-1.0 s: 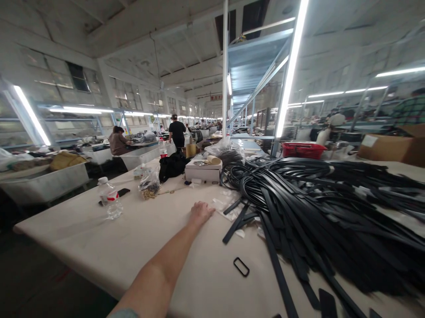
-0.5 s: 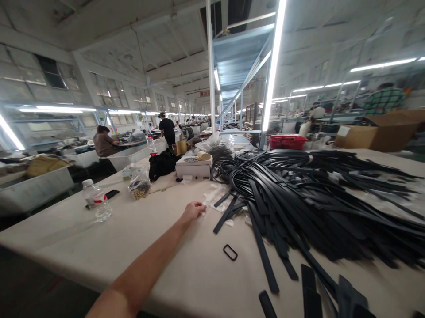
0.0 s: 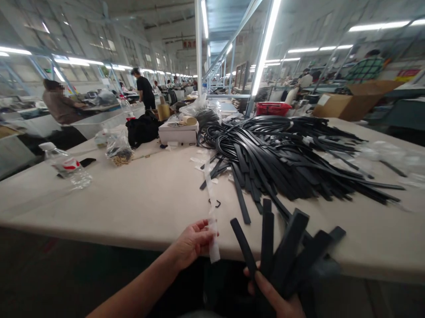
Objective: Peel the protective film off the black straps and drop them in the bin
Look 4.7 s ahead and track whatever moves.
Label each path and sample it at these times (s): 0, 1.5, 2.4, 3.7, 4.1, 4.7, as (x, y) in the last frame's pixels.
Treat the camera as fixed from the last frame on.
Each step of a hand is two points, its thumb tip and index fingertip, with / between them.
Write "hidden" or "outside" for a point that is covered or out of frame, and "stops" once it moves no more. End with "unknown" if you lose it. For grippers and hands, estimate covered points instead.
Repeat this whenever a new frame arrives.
bunch of black straps: hidden (331, 306) hidden hidden hidden (267, 263)
black strap: hidden (250, 282) (223, 251) (202, 241) (200, 240) (205, 230)
clear plastic film sleeve: (212, 221) (216, 220) (214, 229) (193, 221) (191, 219) (196, 216)
left hand: (216, 231)/(214, 221) (232, 235)/(232, 241) (237, 274)/(242, 276) (223, 275)/(228, 270) (223, 275)/(228, 272) (232, 282)/(237, 281)

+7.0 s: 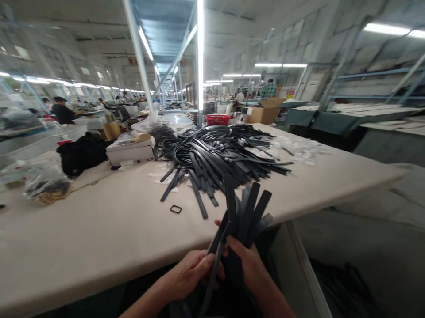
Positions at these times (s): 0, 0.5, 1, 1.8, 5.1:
bunch of black straps: (242, 223) (259, 224) (282, 232) outside hidden
black strap: (214, 252) (227, 253) (228, 263) outside hidden
clear plastic film sleeve: (210, 283) (221, 262) (212, 275) (395, 317) hidden
left hand: (215, 250)/(225, 274) (224, 266)/(226, 276) (211, 282)/(205, 295) (323, 205)/(312, 207) (134, 199)/(131, 204)
right hand: (228, 233)/(219, 225) (237, 236)/(232, 235) (262, 240)/(257, 236) unknown

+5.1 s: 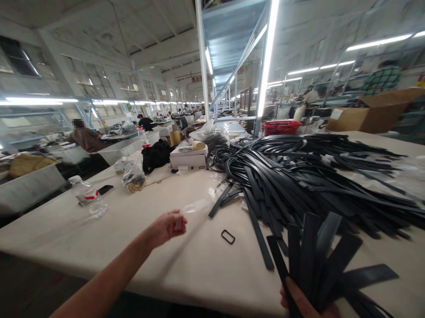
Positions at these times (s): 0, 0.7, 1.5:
clear plastic film sleeve: (198, 205) (228, 293) outside
left hand: (187, 216)/(184, 219) outside outside

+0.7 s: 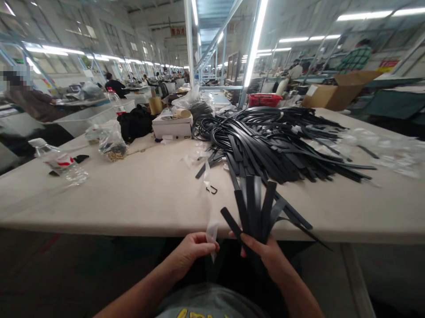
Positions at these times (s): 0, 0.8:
clear plastic film sleeve: (212, 221) (222, 236)
left hand: (217, 246)/(218, 247) (232, 247)/(229, 252)

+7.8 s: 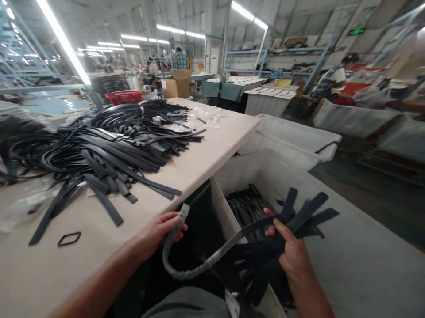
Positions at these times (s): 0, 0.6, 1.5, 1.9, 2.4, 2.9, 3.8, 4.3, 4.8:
bunch of black straps: (282, 237) (320, 300) (172, 230) (157, 220) (141, 209) (126, 199) (74, 227) (119, 211) hidden
black strap: hidden hidden (135, 248) (31, 300) (75, 248) (100, 219) (31, 278) (80, 249) hidden
left hand: (184, 215)/(187, 218) (209, 202)/(208, 200) (135, 264)/(147, 255) (42, 301)/(85, 279) (14, 217)/(7, 217) outside outside/(66, 302) (74, 277)/(91, 283) (85, 257)/(104, 256)
right hand: (273, 219)/(269, 212) (365, 281)/(372, 290) (156, 273)/(166, 282) unknown

